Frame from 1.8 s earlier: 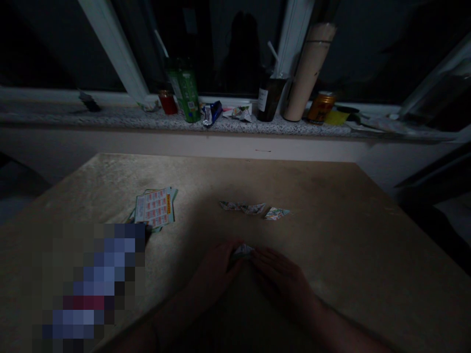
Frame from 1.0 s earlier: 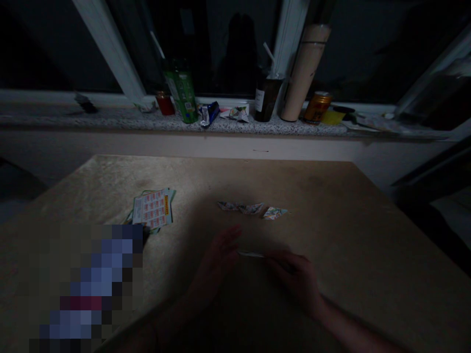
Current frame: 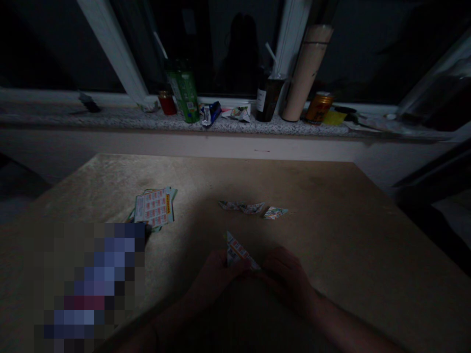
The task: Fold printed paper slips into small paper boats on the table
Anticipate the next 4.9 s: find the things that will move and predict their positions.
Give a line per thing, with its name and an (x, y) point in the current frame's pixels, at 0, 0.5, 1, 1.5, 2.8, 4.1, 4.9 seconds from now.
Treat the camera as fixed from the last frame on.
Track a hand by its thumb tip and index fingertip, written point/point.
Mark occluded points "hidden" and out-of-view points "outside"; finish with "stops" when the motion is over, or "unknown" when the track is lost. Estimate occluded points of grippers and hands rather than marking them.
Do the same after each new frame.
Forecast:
folded printed paper slip: (239, 254) (240, 257) (239, 260) (238, 262) (248, 259) (247, 265) (245, 264)
left hand: (250, 261)/(247, 274) (251, 267)/(250, 281) (253, 281)/(249, 280) (254, 284)/(246, 276) (253, 269)/(250, 270) (256, 267)/(251, 280) (249, 256)/(252, 264)
right hand: (259, 274)/(261, 273) (258, 273)/(259, 285) (256, 273)/(259, 289) (256, 276)/(262, 295) (248, 293)/(249, 307) (259, 259)/(256, 287) (257, 270)/(255, 283)

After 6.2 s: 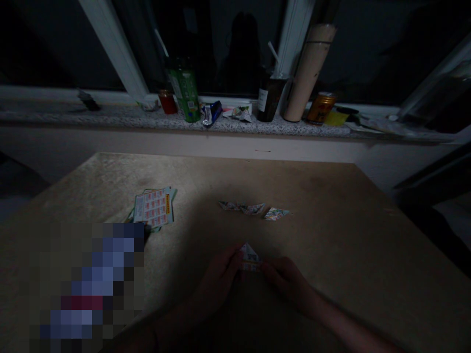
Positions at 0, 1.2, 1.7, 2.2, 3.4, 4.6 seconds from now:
folded printed paper slip: (249, 259) (258, 255) (261, 256) (257, 253) (248, 254) (257, 280)
left hand: (242, 252)/(248, 253) (257, 266)/(250, 238) (260, 266)/(264, 263) (251, 259)/(260, 258) (254, 264)/(255, 262) (259, 275)/(249, 294)
right hand: (259, 265)/(271, 285) (266, 263)/(263, 252) (268, 261)/(265, 246) (270, 265)/(263, 251) (261, 262)/(263, 259) (256, 261)/(264, 278)

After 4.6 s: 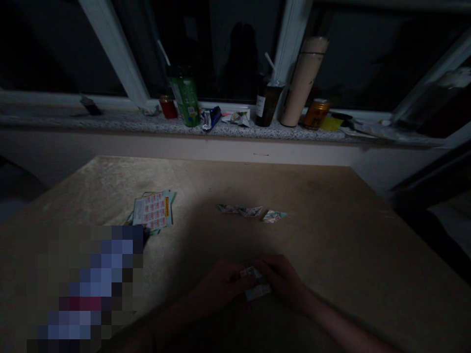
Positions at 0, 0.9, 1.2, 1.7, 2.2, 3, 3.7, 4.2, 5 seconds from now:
folded printed paper slip: (255, 282) (250, 271) (250, 266) (249, 263) (250, 271) (254, 281) (250, 268) (252, 262) (247, 257)
left hand: (257, 278)/(247, 297) (242, 256)/(245, 279) (257, 281)/(251, 293) (255, 277)/(247, 292) (243, 258)/(244, 278) (256, 282)/(248, 298) (244, 257)/(245, 278) (241, 255)/(237, 277) (238, 248)/(238, 270)
right hand: (254, 263)/(262, 280) (254, 264)/(257, 286) (255, 264)/(255, 284) (252, 270)/(253, 291) (253, 268)/(257, 285) (256, 261)/(259, 280) (253, 264)/(256, 284) (248, 279)/(256, 295) (259, 259)/(253, 244)

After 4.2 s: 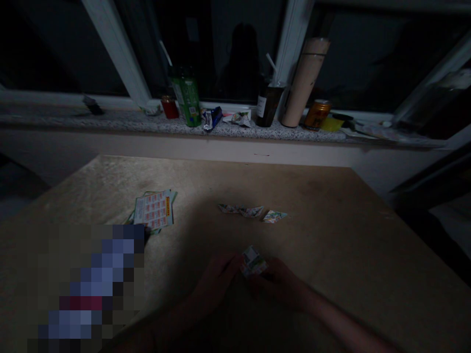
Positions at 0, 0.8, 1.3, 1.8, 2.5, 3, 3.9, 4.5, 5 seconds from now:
left hand: (242, 255)/(238, 277) (238, 248)/(238, 269) (251, 283)/(247, 243) (252, 282)/(253, 257) (249, 266)/(253, 253) (247, 259)/(250, 246) (249, 262)/(249, 270) (248, 260)/(246, 268) (248, 263)/(246, 281)
right hand: (249, 279)/(257, 295) (259, 259)/(253, 244) (258, 260)/(248, 258) (255, 281)/(250, 262) (257, 263)/(259, 280) (256, 263)/(257, 248) (257, 260)/(259, 257) (254, 263)/(253, 271) (256, 264)/(259, 281)

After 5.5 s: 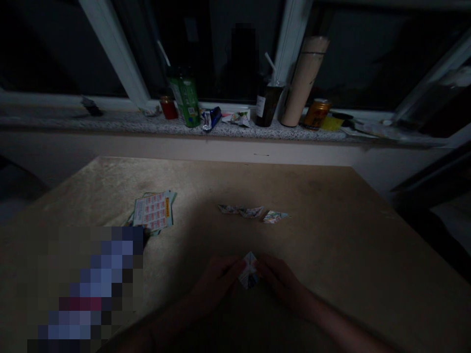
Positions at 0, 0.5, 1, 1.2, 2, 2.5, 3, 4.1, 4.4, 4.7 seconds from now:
folded printed paper slip: (249, 271) (252, 275) (254, 277) (254, 278) (256, 280) (254, 265) (248, 268) (250, 265) (250, 270) (250, 275)
left hand: (246, 260)/(242, 284) (250, 266)/(244, 290) (252, 269)/(243, 292) (251, 268)/(246, 291) (250, 268)/(242, 293) (241, 258)/(239, 283) (248, 265)/(248, 290) (245, 257)/(249, 286) (253, 268)/(250, 288) (256, 273)/(249, 291)
right hand: (258, 265)/(254, 277) (253, 272)/(249, 288) (252, 277)/(250, 290) (251, 274)/(253, 291) (258, 260)/(262, 278) (259, 259)/(262, 279) (257, 268)/(264, 289) (259, 261)/(259, 275) (260, 264)/(260, 277) (255, 268)/(257, 283)

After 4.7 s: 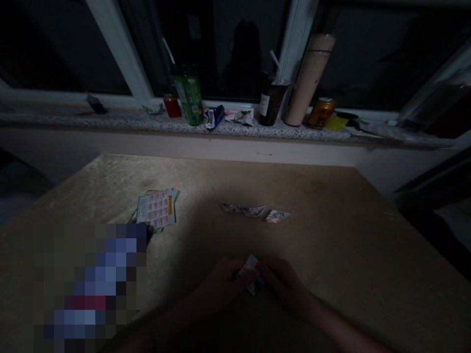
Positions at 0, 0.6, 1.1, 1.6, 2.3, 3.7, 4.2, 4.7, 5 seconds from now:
folded printed paper slip: (252, 274) (255, 289) (252, 261) (261, 258) (255, 260) (246, 262) (250, 271) stops
left hand: (258, 272)/(251, 290) (262, 285)/(253, 303) (247, 255)/(249, 269) (245, 254)/(243, 244) (252, 272)/(253, 248) (244, 252)/(248, 251) (247, 256)/(252, 264) (248, 260)/(254, 266) (246, 258)/(250, 261)
right hand: (257, 266)/(259, 282) (256, 270)/(263, 289) (260, 264)/(259, 277) (270, 259)/(276, 275) (259, 279)/(262, 281) (263, 280)/(250, 264) (252, 294)/(244, 278) (254, 276)/(263, 267) (258, 284)/(258, 282)

